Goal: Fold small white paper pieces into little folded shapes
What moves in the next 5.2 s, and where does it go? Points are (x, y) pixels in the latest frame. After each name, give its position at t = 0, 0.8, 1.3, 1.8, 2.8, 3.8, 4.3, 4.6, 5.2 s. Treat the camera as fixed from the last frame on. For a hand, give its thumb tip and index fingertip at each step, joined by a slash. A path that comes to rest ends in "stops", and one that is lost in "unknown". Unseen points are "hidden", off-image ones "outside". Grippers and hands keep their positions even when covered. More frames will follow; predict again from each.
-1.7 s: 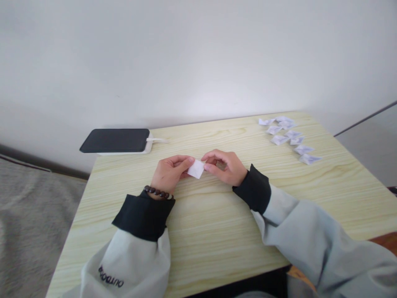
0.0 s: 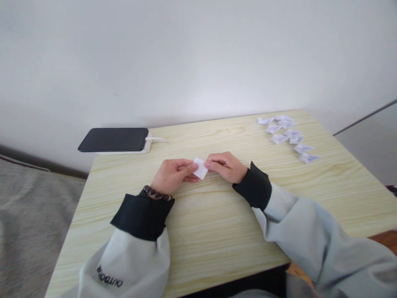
small folded white paper: (200, 168) (197, 163) (201, 169) (204, 172) (199, 167) (199, 164) (202, 169) (205, 175) (203, 170)
left hand: (202, 167)/(201, 167) (207, 173)/(203, 167) (208, 176)/(203, 184) (209, 176)/(203, 184) (199, 160)/(199, 173) (208, 174)/(204, 173) (210, 179)/(206, 184) (205, 172)/(207, 184) (206, 171)/(205, 178)

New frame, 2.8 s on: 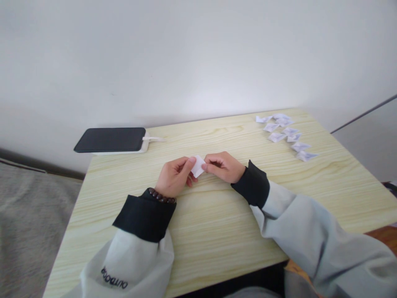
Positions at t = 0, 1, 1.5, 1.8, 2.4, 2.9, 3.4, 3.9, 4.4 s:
small folded white paper: (198, 166) (198, 163) (200, 169) (204, 175) (201, 170) (197, 164) (196, 161) (199, 166) (202, 172)
left hand: (198, 160)/(198, 172) (207, 173)/(203, 172) (209, 179)/(205, 184) (204, 172)/(206, 183) (205, 171)/(204, 177) (204, 169)/(200, 177) (204, 166)/(200, 171) (198, 160)/(200, 169) (199, 163)/(200, 174)

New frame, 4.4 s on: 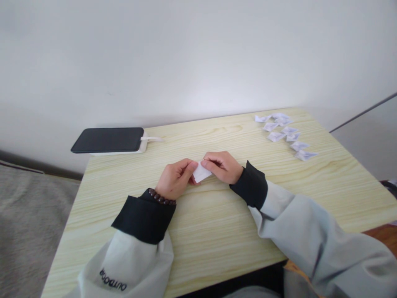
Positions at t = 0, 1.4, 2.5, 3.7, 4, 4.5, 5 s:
small folded white paper: (201, 172) (196, 162) (194, 162) (196, 163) (197, 164) (196, 166) (196, 167)
left hand: (198, 164)/(199, 174) (204, 169)/(200, 167) (202, 168)/(197, 163) (194, 167)/(194, 164) (193, 165)/(193, 164) (191, 163)/(190, 167) (191, 164)/(190, 161)
right hand: (202, 163)/(208, 171) (201, 164)/(207, 170) (200, 163)/(207, 172) (202, 164)/(198, 164) (199, 162)/(199, 161) (199, 161)/(204, 163) (199, 162)/(202, 164)

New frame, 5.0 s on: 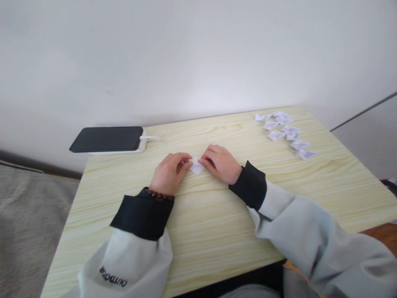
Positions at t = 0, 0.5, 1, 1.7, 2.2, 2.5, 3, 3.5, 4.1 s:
left hand: (191, 163)/(190, 160) (191, 163)/(190, 157) (190, 163)/(191, 162) (190, 163)/(190, 161) (192, 165)/(191, 158) (193, 163)/(192, 161) (197, 163)/(194, 157) (197, 163)/(193, 159) (199, 166)/(196, 161)

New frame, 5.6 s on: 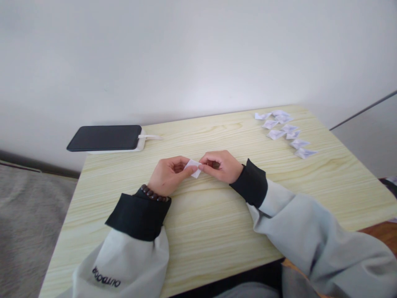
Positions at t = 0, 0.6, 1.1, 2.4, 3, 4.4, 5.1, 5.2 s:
small folded white paper: (194, 168) (196, 160) (195, 155) (195, 164) stops
left hand: (200, 168)/(197, 168) (194, 160)/(195, 167) (192, 155)/(195, 159) (195, 163)/(195, 159) (193, 160)/(194, 161) (196, 164)/(197, 164) stops
right hand: (199, 169)/(201, 171) (202, 159)/(206, 166) (202, 158)/(199, 155) (201, 162)/(198, 161) (206, 163)/(197, 166) (196, 167)/(205, 172) (201, 168)/(204, 173) (202, 168)/(205, 173)

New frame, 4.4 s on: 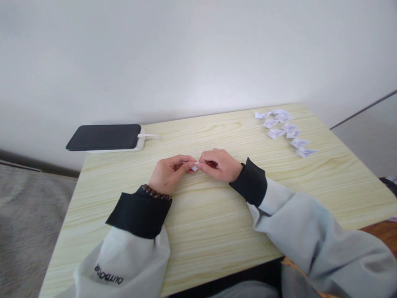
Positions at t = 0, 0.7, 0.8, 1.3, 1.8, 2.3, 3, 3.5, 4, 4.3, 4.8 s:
right hand: (196, 166)/(205, 171) (201, 167)/(204, 172) (202, 168)/(205, 172) (202, 166)/(204, 172) (199, 166)/(202, 171) (200, 169)/(209, 175) (199, 170)/(207, 174) (195, 173)/(205, 172) (193, 177)/(205, 168) (194, 177)/(204, 166) (200, 168)/(203, 175)

